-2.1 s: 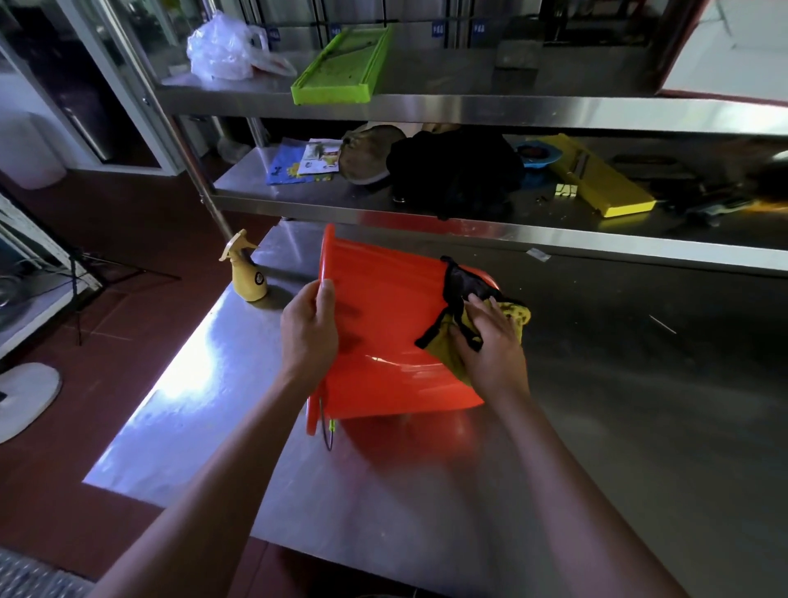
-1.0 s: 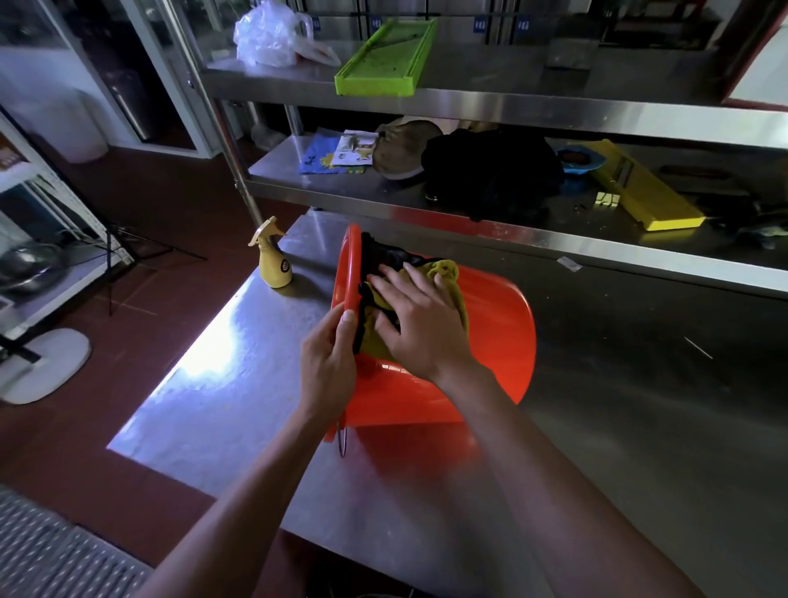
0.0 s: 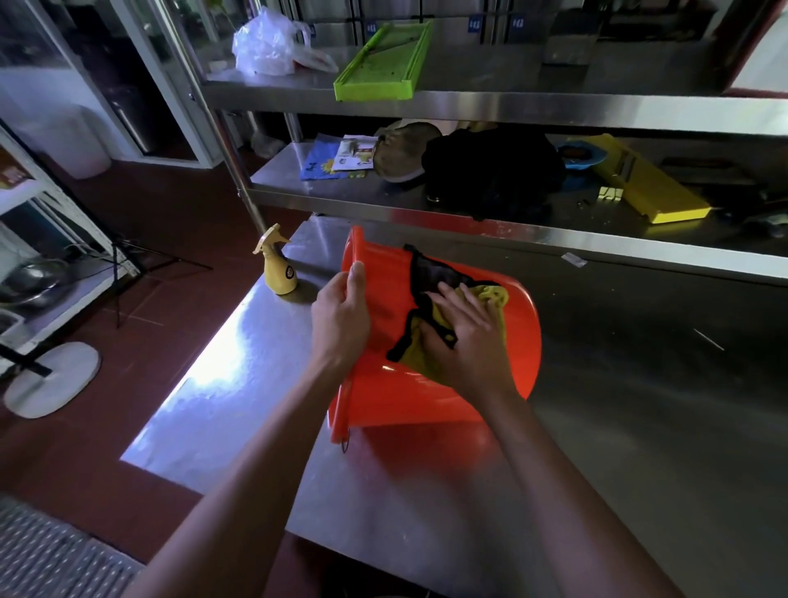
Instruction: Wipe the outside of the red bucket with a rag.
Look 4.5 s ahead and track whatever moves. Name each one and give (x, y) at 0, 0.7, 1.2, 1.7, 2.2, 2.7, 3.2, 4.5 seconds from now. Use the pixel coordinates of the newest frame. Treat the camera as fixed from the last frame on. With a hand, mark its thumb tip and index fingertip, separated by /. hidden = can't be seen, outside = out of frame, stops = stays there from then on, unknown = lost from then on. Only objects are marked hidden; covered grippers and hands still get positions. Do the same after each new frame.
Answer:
yellow and black rag: (446, 314) (505, 329) (418, 307) (388, 307) (413, 320) (485, 325) (486, 324) (462, 310)
left hand: (357, 260)/(350, 303) (355, 310)/(361, 344) (353, 329)/(362, 350) (328, 350)/(338, 373) (309, 281)/(341, 298) (346, 284)/(357, 313) (357, 314)/(362, 347) (356, 327)/(369, 345)
right hand: (423, 320)/(427, 292) (485, 323)/(491, 301) (386, 326)/(383, 291) (350, 320)/(347, 290) (382, 331)/(383, 303) (462, 333)/(465, 304) (459, 333)/(458, 306) (438, 307)/(440, 284)

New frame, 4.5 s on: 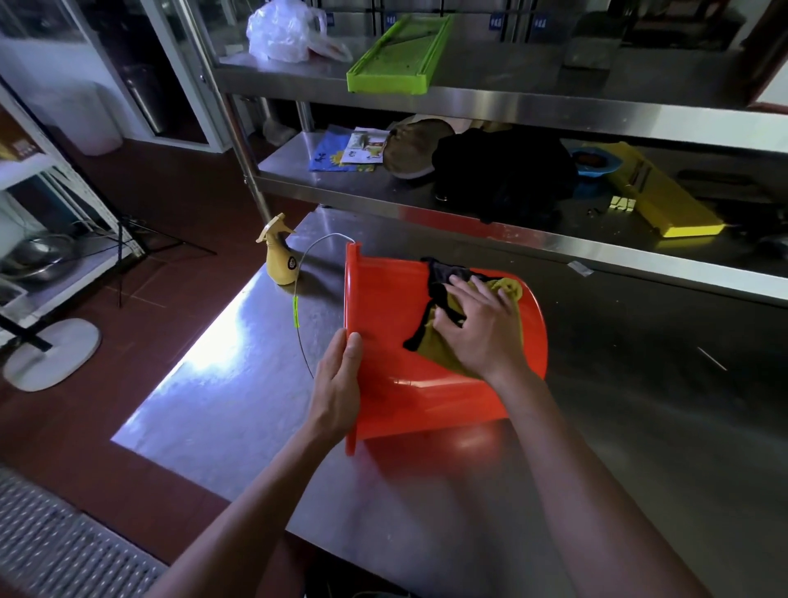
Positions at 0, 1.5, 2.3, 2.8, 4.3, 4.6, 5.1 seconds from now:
red plastic bucket: (438, 348) (443, 356) (444, 363) (452, 362) (447, 359) (445, 351) (440, 344)
yellow and black rag: (463, 313) (415, 319) (456, 339) (484, 347) (418, 337) (429, 343) (506, 347)
left hand: (354, 324)/(367, 343) (355, 313)/(376, 323) (344, 256)/(366, 286) (380, 253)/(387, 280) (357, 286)/(369, 287) (356, 281)/(371, 285) (358, 286)/(364, 280)
right hand: (439, 309)/(443, 285) (375, 328)/(376, 291) (422, 341)/(425, 309) (453, 355)/(457, 318) (370, 346)/(383, 308) (389, 369)/(401, 321) (481, 359)/(483, 332)

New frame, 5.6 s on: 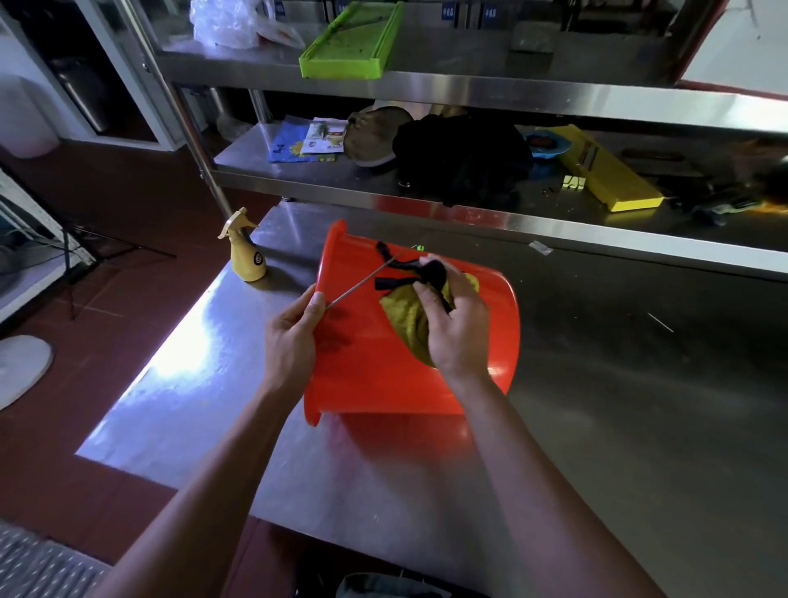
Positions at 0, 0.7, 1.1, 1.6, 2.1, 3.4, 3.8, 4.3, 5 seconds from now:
red plastic bucket: (412, 329) (409, 335) (408, 338) (408, 342) (411, 341) (432, 344) (431, 348) (433, 349) (431, 363)
yellow and black rag: (426, 305) (378, 296) (406, 309) (468, 324) (482, 313) (399, 320) (397, 304) (407, 301) (400, 323)
left hand: (319, 296)/(323, 284) (313, 321)/(324, 308) (311, 296)/(326, 307) (318, 259)/(326, 296) (322, 286)/(346, 309) (330, 291)/(354, 315) (327, 298)/(345, 336) (328, 315)/(353, 335) (330, 289)/(346, 329)
right hand: (422, 281)/(427, 262) (362, 281)/(371, 259) (383, 300)/(404, 269) (449, 322)/(469, 311) (468, 301)/(478, 300) (371, 330)/(358, 288) (372, 295)/(359, 265) (380, 297)/(385, 271) (371, 324)/(369, 290)

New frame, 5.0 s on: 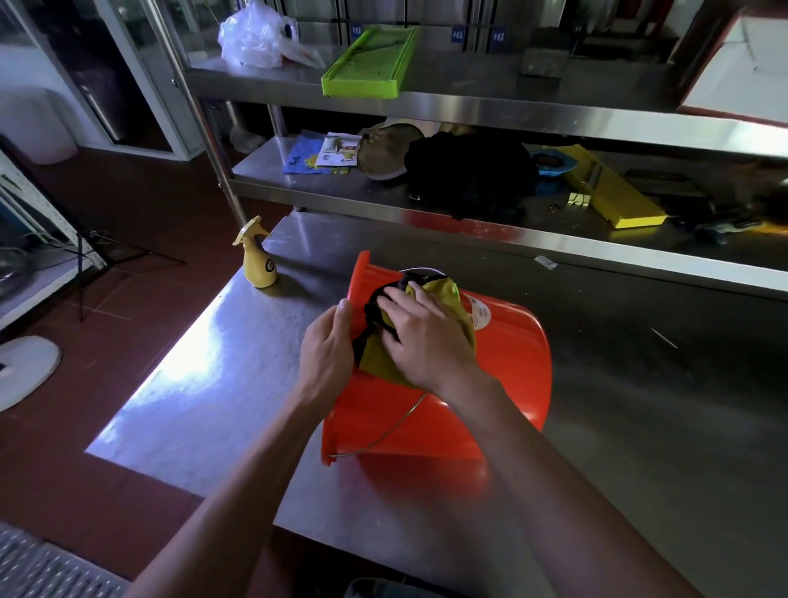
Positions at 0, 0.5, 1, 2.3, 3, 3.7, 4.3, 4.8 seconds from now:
red plastic bucket: (441, 369) (421, 338) (399, 340) (390, 353) (420, 349) (414, 353) (407, 349) (414, 351)
yellow and black rag: (411, 329) (421, 317) (470, 328) (452, 324) (425, 313) (416, 287) (474, 331) (429, 316)
left hand: (345, 295)/(360, 333) (329, 304)/(341, 337) (315, 303)/(327, 336) (311, 263)/(326, 297) (331, 316)/(337, 341) (324, 333)/(331, 360) (320, 315)/(338, 319) (328, 281)/(347, 294)
right hand: (383, 329)/(382, 296) (414, 324)/(409, 296) (458, 338)/(468, 308) (447, 314)/(447, 295) (417, 295)/(419, 271) (398, 269)/(415, 284) (460, 322)/(474, 296) (434, 298)/(438, 268)

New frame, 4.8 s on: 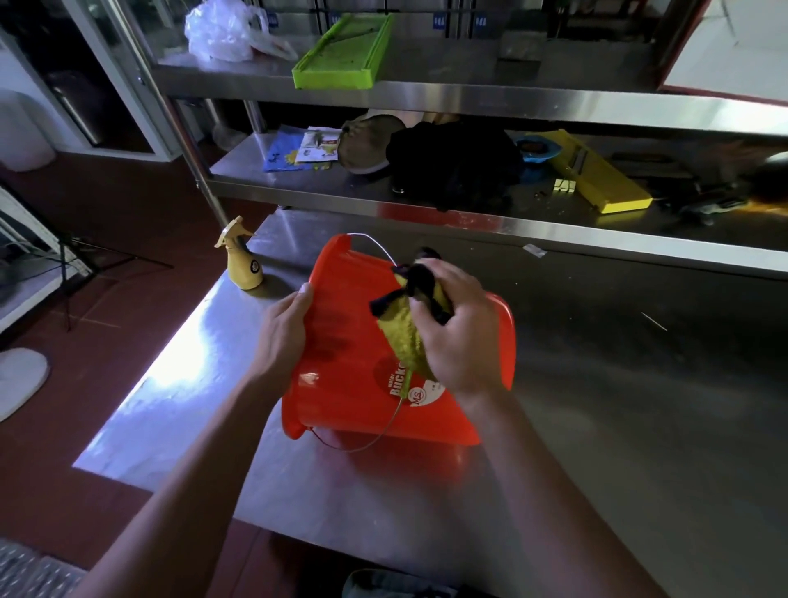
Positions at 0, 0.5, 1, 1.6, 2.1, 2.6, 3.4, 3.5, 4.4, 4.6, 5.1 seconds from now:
yellow and black rag: (411, 313) (352, 321) (349, 318) (364, 324) (449, 315) (460, 346) (404, 302) (395, 297) (397, 300) (421, 308) (479, 329)
left hand: (308, 281)/(329, 294) (304, 302)/(328, 320) (305, 308)/(327, 314) (302, 311)/(327, 327) (308, 320)/(326, 340) (308, 251)/(329, 284) (306, 290)/(332, 319) (304, 298)/(333, 313) (322, 249)/(331, 281) (319, 254)/(330, 284) (319, 258)/(327, 301)
right hand: (416, 295)/(418, 263) (330, 321)/(340, 279) (334, 320)/(338, 283) (366, 309)/(361, 274) (450, 304)/(451, 275) (438, 354)/(444, 313) (381, 297)/(381, 264) (374, 290)/(372, 258) (367, 287)/(373, 260) (402, 297)/(410, 277) (473, 316)/(486, 299)

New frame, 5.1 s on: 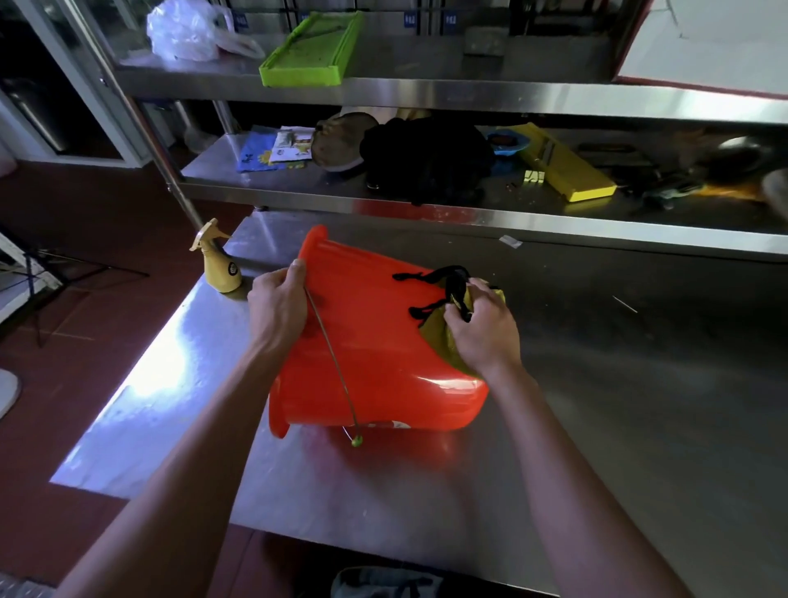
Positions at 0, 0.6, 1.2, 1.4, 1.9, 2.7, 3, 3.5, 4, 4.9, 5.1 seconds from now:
red plastic bucket: (378, 342) (405, 340) (398, 334) (399, 335) (393, 332) (408, 322) (406, 325) (406, 324) (407, 324) (414, 332) (414, 333)
yellow and black rag: (457, 317) (381, 309) (371, 301) (373, 302) (440, 308) (421, 315) (375, 306) (377, 297) (441, 306) (385, 299) (381, 291)
left hand: (295, 254)/(305, 296) (306, 294)/(316, 330) (291, 309)/(304, 340) (292, 266)/(304, 307) (314, 237)/(314, 288) (311, 296)/(315, 330) (308, 311)/(321, 332) (309, 303)/(328, 319) (324, 240)/(332, 279) (320, 305)/(327, 337) (321, 308)/(327, 339)
right hand: (450, 305)/(462, 288) (355, 307)/(362, 270) (344, 293)/(352, 262) (347, 295)/(355, 264) (429, 294)/(437, 276) (397, 317)/(403, 281) (348, 312)/(353, 275) (353, 290)/(354, 261) (422, 296)/(429, 271) (352, 292)/(357, 260) (348, 279)/(350, 251)

